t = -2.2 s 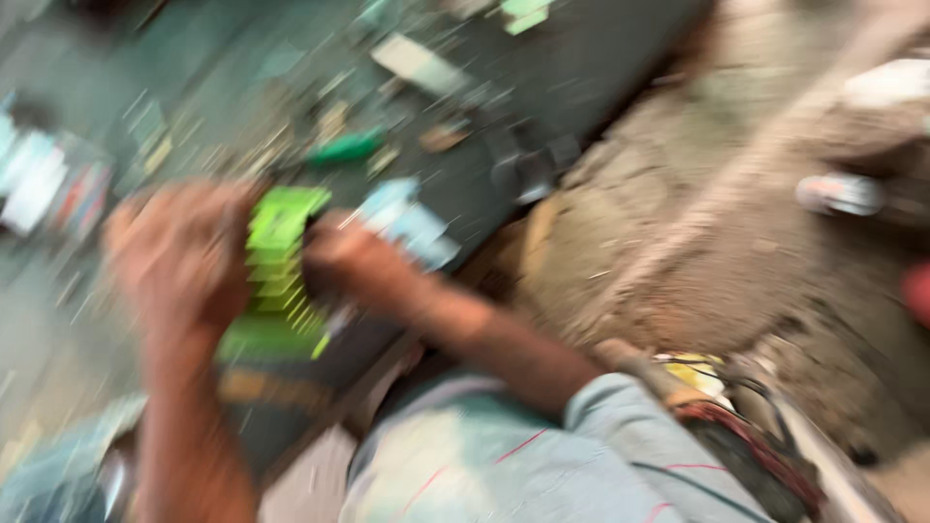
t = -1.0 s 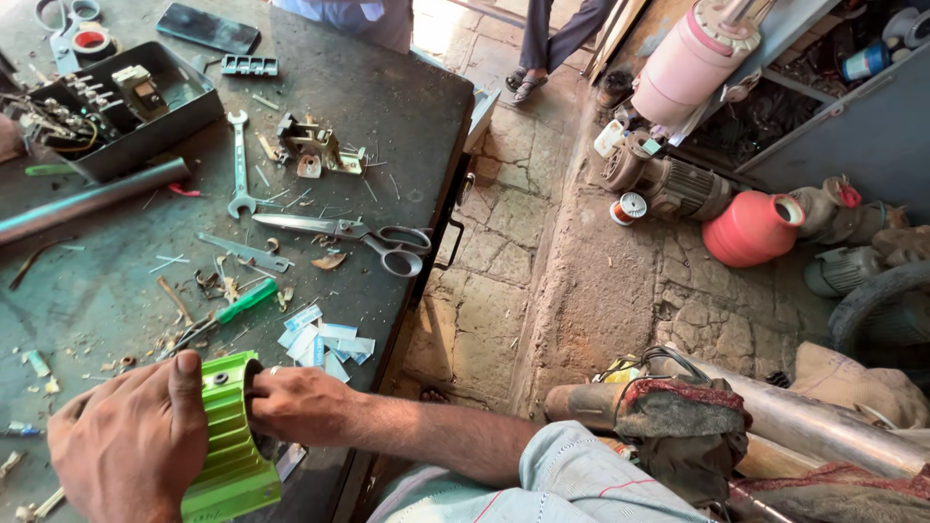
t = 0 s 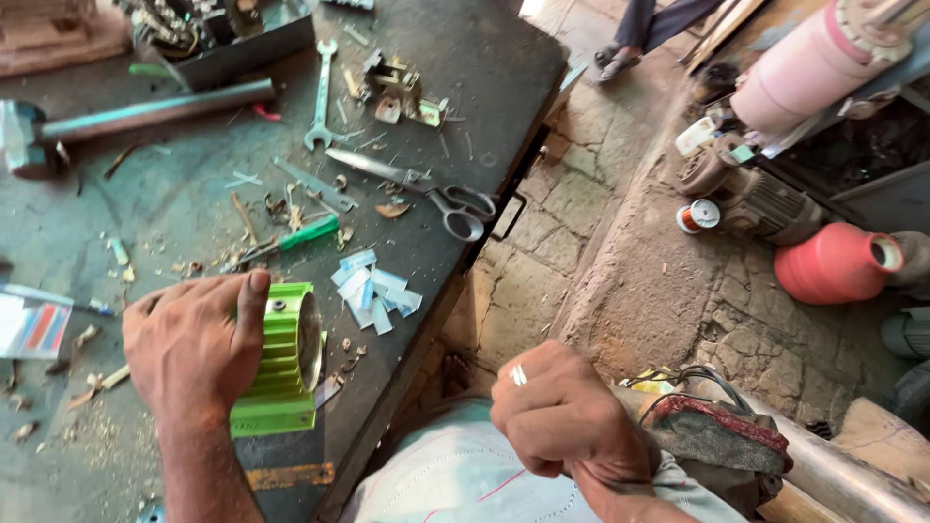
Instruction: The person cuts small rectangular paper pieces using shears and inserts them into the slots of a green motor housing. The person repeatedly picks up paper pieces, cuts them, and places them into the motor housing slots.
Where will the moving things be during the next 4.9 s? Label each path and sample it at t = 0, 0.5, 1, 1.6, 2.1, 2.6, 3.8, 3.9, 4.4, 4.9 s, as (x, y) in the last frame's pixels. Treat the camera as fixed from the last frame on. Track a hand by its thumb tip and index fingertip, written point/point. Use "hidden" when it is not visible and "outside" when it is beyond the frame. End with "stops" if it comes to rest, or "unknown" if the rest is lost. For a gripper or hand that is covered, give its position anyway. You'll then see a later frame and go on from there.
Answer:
green finned motor housing: (273, 359) (266, 366) (269, 361) (269, 365) (269, 365) (269, 367) (265, 371) (269, 373) (312, 363) (350, 335)
left hand: (258, 272)/(256, 280) (246, 275)/(240, 287) (249, 275)/(243, 284) (252, 274)/(249, 287) (253, 276)/(246, 291) (254, 279)/(249, 287) (281, 280)/(265, 299) (292, 281)/(267, 299) (190, 338)/(185, 311) (275, 360)/(266, 341)
right hand: (577, 502)/(567, 452) (700, 392)/(539, 310) (319, 364)/(304, 335) (292, 358)/(298, 342) (296, 351)/(301, 349) (288, 356)/(300, 346) (334, 333)/(309, 361) (336, 336)/(309, 351) (379, 316)/(350, 337) (423, 284)/(378, 301)

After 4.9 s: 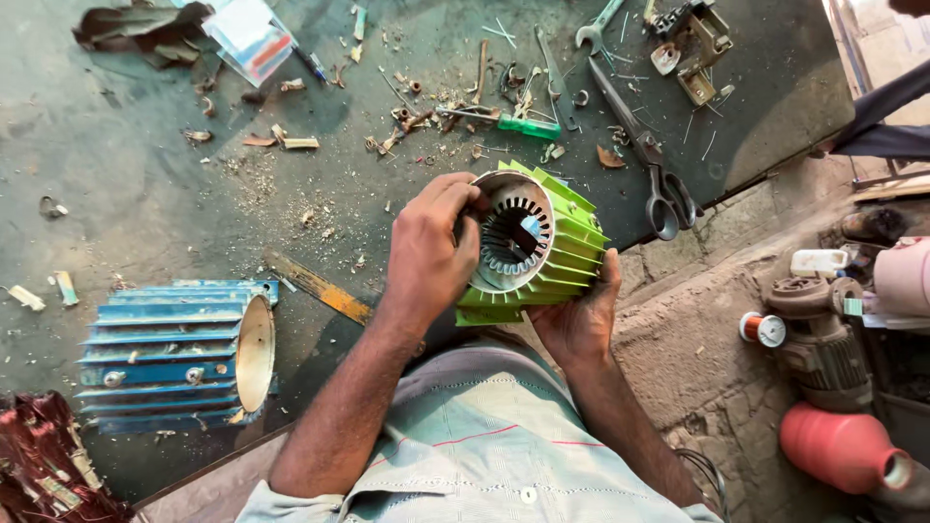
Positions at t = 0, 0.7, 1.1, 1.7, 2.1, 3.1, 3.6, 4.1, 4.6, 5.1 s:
green finned motor housing: (530, 244) (528, 241) (528, 241) (528, 237) (533, 238) (452, 252) (451, 250) (448, 269) (443, 261) (443, 261)
small white paper piece: hidden hidden hidden hidden hidden hidden hidden (574, 216) (606, 278) (563, 314)
left hand: (466, 217)/(473, 194) (463, 216)/(472, 198) (469, 216)/(474, 197) (486, 213)/(476, 202) (481, 205)/(475, 202) (463, 197)/(452, 182) (438, 197)/(433, 187) (417, 237)/(420, 227) (547, 339)/(530, 273) (552, 320)/(552, 306)
right hand: (616, 250)/(556, 228) (619, 250)/(546, 236) (620, 252)/(545, 239) (619, 247)/(547, 235) (623, 246)/(553, 229) (480, 280)/(449, 264) (565, 236)/(578, 211) (564, 220)/(577, 212) (584, 285)/(594, 275) (631, 295)/(619, 294)

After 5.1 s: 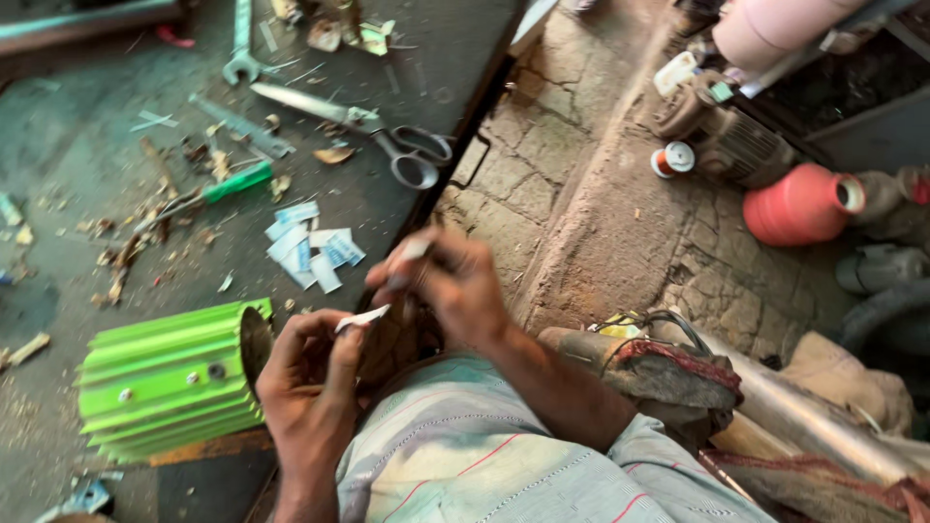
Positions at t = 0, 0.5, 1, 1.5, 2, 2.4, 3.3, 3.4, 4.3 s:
green finned motor housing: (174, 381) (174, 381) (174, 381) (174, 381) (174, 381) (174, 381) (183, 368) (194, 367) (210, 306)
small white paper piece: (363, 317) (370, 325) (378, 333) (354, 348) (350, 368) (358, 360) (354, 335) (357, 331) hidden
left hand: (355, 330)/(350, 318) (360, 347)/(337, 352) (366, 338)/(355, 324) (354, 355)/(348, 353) (344, 368)/(345, 358) (351, 367)/(348, 355) (210, 376)/(151, 350) (214, 368)/(167, 342) (169, 236)/(170, 255)
right hand: (409, 258)/(407, 262) (489, 145)/(472, 130) (394, 330)/(387, 318) (384, 363)/(357, 335) (368, 374)/(356, 355) (378, 368)/(363, 348) (361, 351)/(351, 321) (362, 348)/(350, 319) (244, 296)/(247, 283)

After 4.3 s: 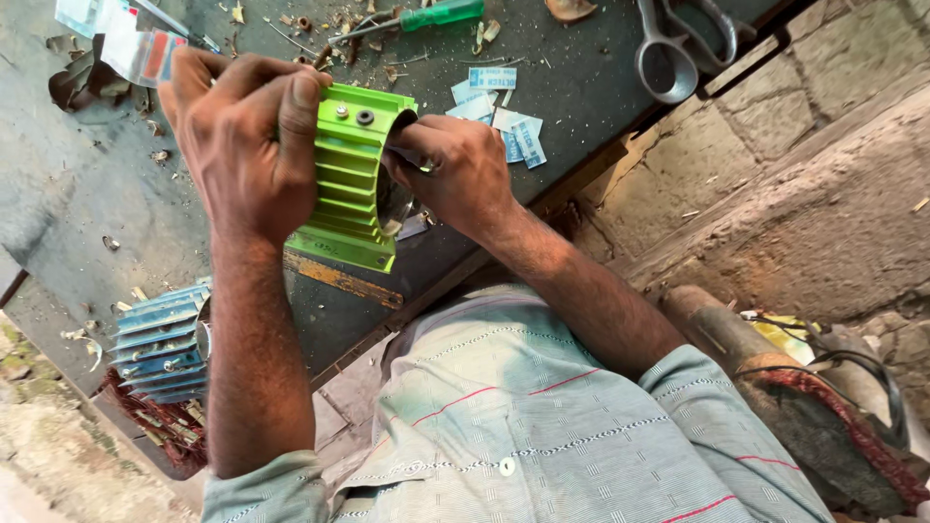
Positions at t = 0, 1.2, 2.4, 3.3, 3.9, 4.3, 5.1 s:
green finned motor housing: (341, 174) (373, 154) (355, 142) (361, 144) (353, 146) stops
left hand: (306, 82)/(316, 91) (319, 53)/(340, 68) (291, 57)/(319, 64) (288, 65)/(317, 70) (278, 65)/(303, 61) (274, 60)/(300, 62) (272, 73)/(298, 67)
right hand: (386, 156)/(392, 143) (388, 147)/(401, 145) (379, 142)/(390, 134) (385, 136)/(379, 120) (380, 135)/(378, 122) (374, 138)/(381, 125) (365, 139)/(371, 122)

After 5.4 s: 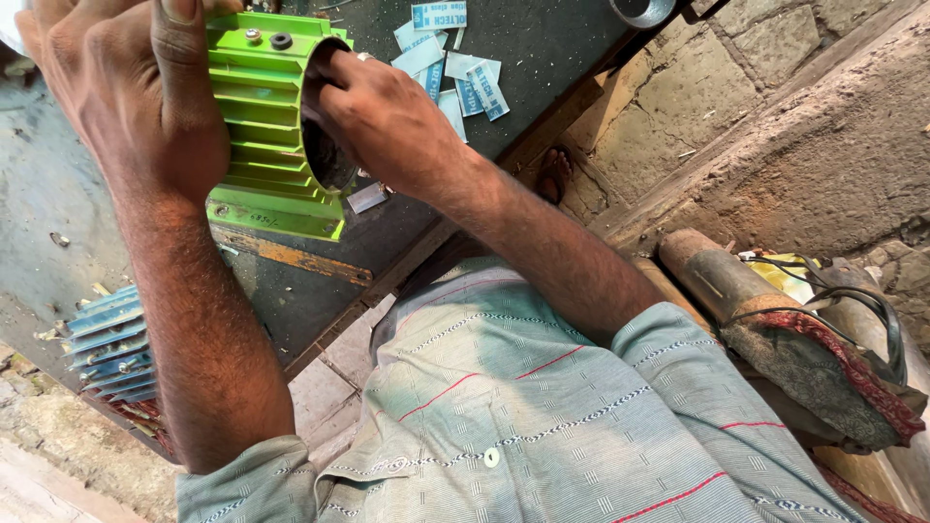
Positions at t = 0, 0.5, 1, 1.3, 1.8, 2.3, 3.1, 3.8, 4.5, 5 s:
green finned motor housing: (275, 123) (274, 126) (281, 138) (257, 187) (227, 272) (227, 272) (227, 272) (227, 272) (227, 272) (269, 194)
small white paper piece: hidden hidden hidden hidden (17, 139) (84, 83) (166, 102) (160, 144) (157, 134) (394, 53)
left hand: (161, 35)/(217, 31) (159, 31)/(218, 33) (180, 31)/(206, 73) (194, 59)/(186, 50) (39, 141)/outside outside (87, 142)/(76, 112) (139, 161)/(118, 131) (147, 148)/(106, 124) (230, 53)/(234, 72)
right hand: (315, 110)/(307, 91) (320, 112)/(312, 92) (379, 153)/(333, 122) (213, 128)/(160, 88) (117, 153)/(81, 114) (126, 87)/(134, 86) (219, 63)/(216, 72) (194, 148)/(123, 108) (207, 165)/(173, 95) (394, 86)/(400, 26)

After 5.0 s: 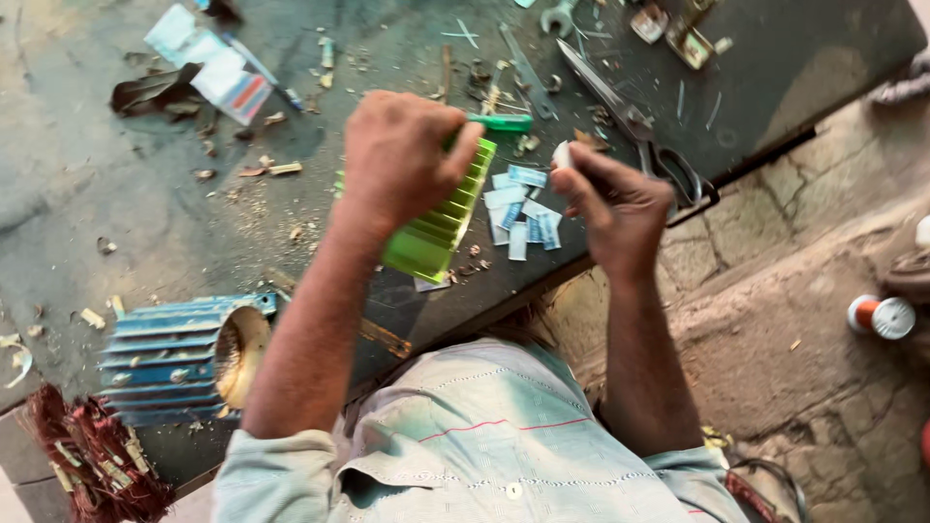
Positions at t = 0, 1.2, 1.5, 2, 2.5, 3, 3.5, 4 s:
green finned motor housing: (429, 211) (441, 198) (444, 198) stops
left hand: (476, 124)/(456, 134) (487, 127)/(481, 132) (476, 125)/(479, 132) (480, 129)/(481, 134) stops
right hand: (557, 171)/(569, 144) (450, 199)/(470, 206) (451, 201)/(463, 200) (463, 204)/(476, 195) (454, 198)/(459, 200) (456, 200)/(464, 199) stops

